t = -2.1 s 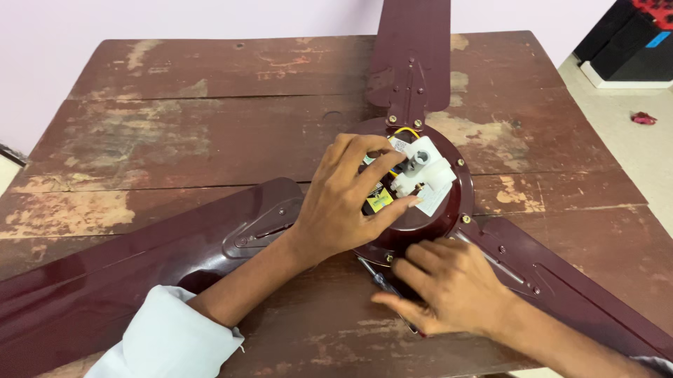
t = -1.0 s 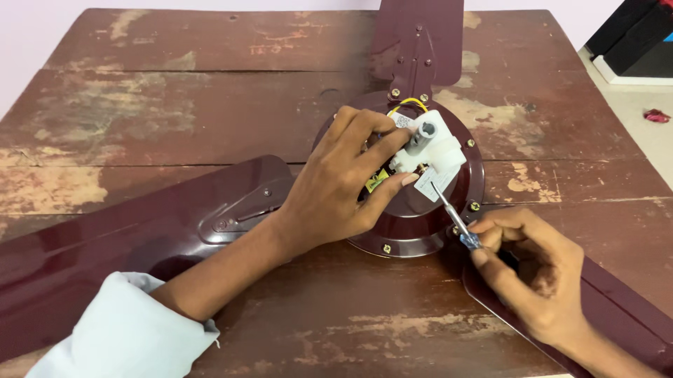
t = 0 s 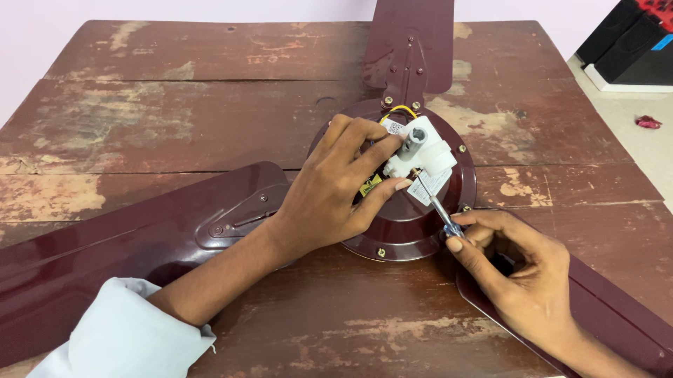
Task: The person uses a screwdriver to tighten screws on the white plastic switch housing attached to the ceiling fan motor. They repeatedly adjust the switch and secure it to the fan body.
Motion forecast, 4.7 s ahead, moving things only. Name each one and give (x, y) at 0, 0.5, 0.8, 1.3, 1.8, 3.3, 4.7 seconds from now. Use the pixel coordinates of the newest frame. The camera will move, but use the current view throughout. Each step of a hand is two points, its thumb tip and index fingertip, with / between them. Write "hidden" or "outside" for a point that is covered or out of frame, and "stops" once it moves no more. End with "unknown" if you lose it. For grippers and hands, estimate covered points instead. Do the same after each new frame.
clear-handled tester screwdriver: (451, 227) (459, 227) (461, 227) (455, 223) (468, 226) stops
right hand: (457, 246)/(457, 221) (453, 248)/(462, 217) (455, 244)/(464, 214) (466, 240)/(470, 216) (463, 250)/(475, 220) (463, 254)/(472, 220) (482, 246)/(473, 219)

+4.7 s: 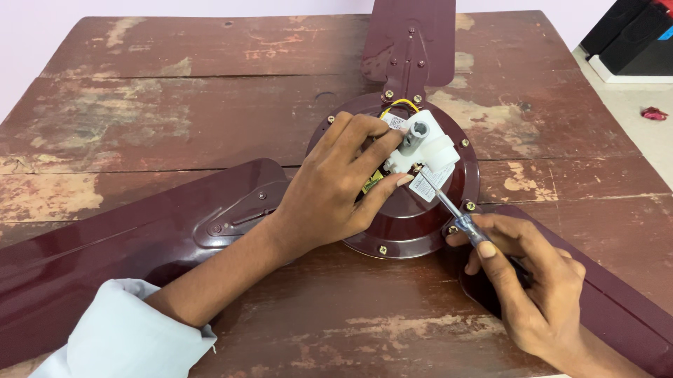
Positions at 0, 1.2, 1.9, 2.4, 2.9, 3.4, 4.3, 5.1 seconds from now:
right hand: (486, 243)/(477, 216) (493, 234)/(483, 214) (479, 237)/(505, 212) (471, 239)/(499, 217) (462, 256)/(478, 234) (475, 248)/(479, 236) (478, 248)/(482, 211) (501, 228)/(486, 204)

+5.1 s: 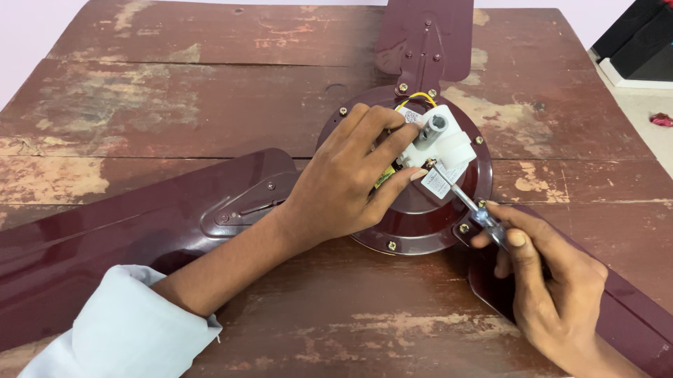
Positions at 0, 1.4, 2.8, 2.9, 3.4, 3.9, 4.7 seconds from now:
right hand: (511, 229)/(496, 204) (493, 237)/(492, 204) (494, 241)/(486, 204) (495, 239)/(484, 202) (499, 240)/(480, 210) (486, 246)/(482, 202) (482, 255)/(480, 225)

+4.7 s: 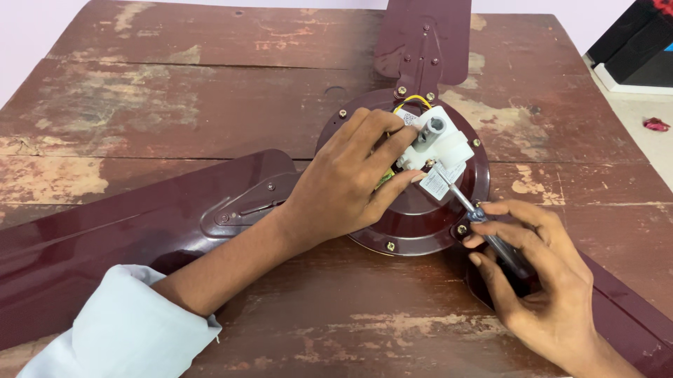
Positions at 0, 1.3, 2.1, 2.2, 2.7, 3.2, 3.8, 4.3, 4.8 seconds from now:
right hand: (482, 257)/(480, 227) (485, 262)/(477, 226) (496, 256)/(480, 225) (495, 255)/(481, 224) (495, 255)/(482, 225) (495, 254)/(479, 224) (505, 249)/(499, 215) (487, 255)/(485, 221) (494, 255)/(498, 212)

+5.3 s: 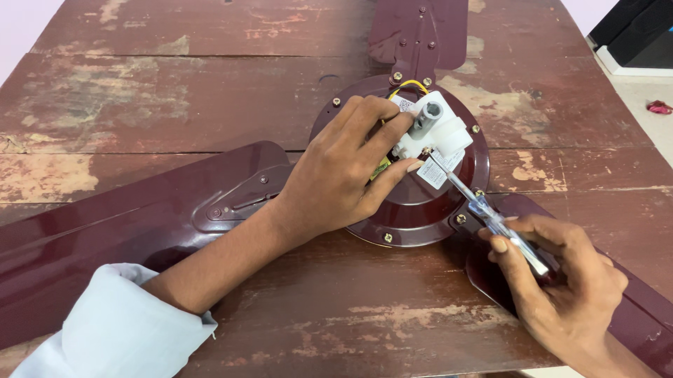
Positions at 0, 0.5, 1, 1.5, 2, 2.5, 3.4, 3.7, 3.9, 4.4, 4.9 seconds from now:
right hand: (504, 237)/(521, 220) (486, 253)/(491, 221) (502, 246)/(525, 207) (507, 238)/(528, 217) (503, 235)/(508, 219) (500, 238)/(505, 212) (501, 239)/(515, 224) (502, 241)/(515, 220) (503, 242)/(519, 208) (511, 237)/(504, 224) (511, 241)/(520, 226)

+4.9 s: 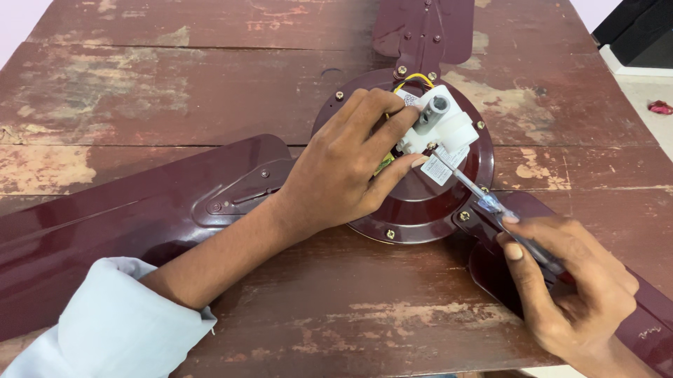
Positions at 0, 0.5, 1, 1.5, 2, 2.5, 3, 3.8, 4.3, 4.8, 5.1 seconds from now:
right hand: (513, 240)/(523, 224) (514, 243)/(517, 217) (502, 243)/(518, 206) (507, 237)/(526, 214) (500, 239)/(511, 211) (491, 249)/(500, 214) (502, 245)/(511, 211) (496, 247)/(493, 217) (502, 238)/(523, 212) (502, 234)/(522, 212) (490, 247)/(510, 221)

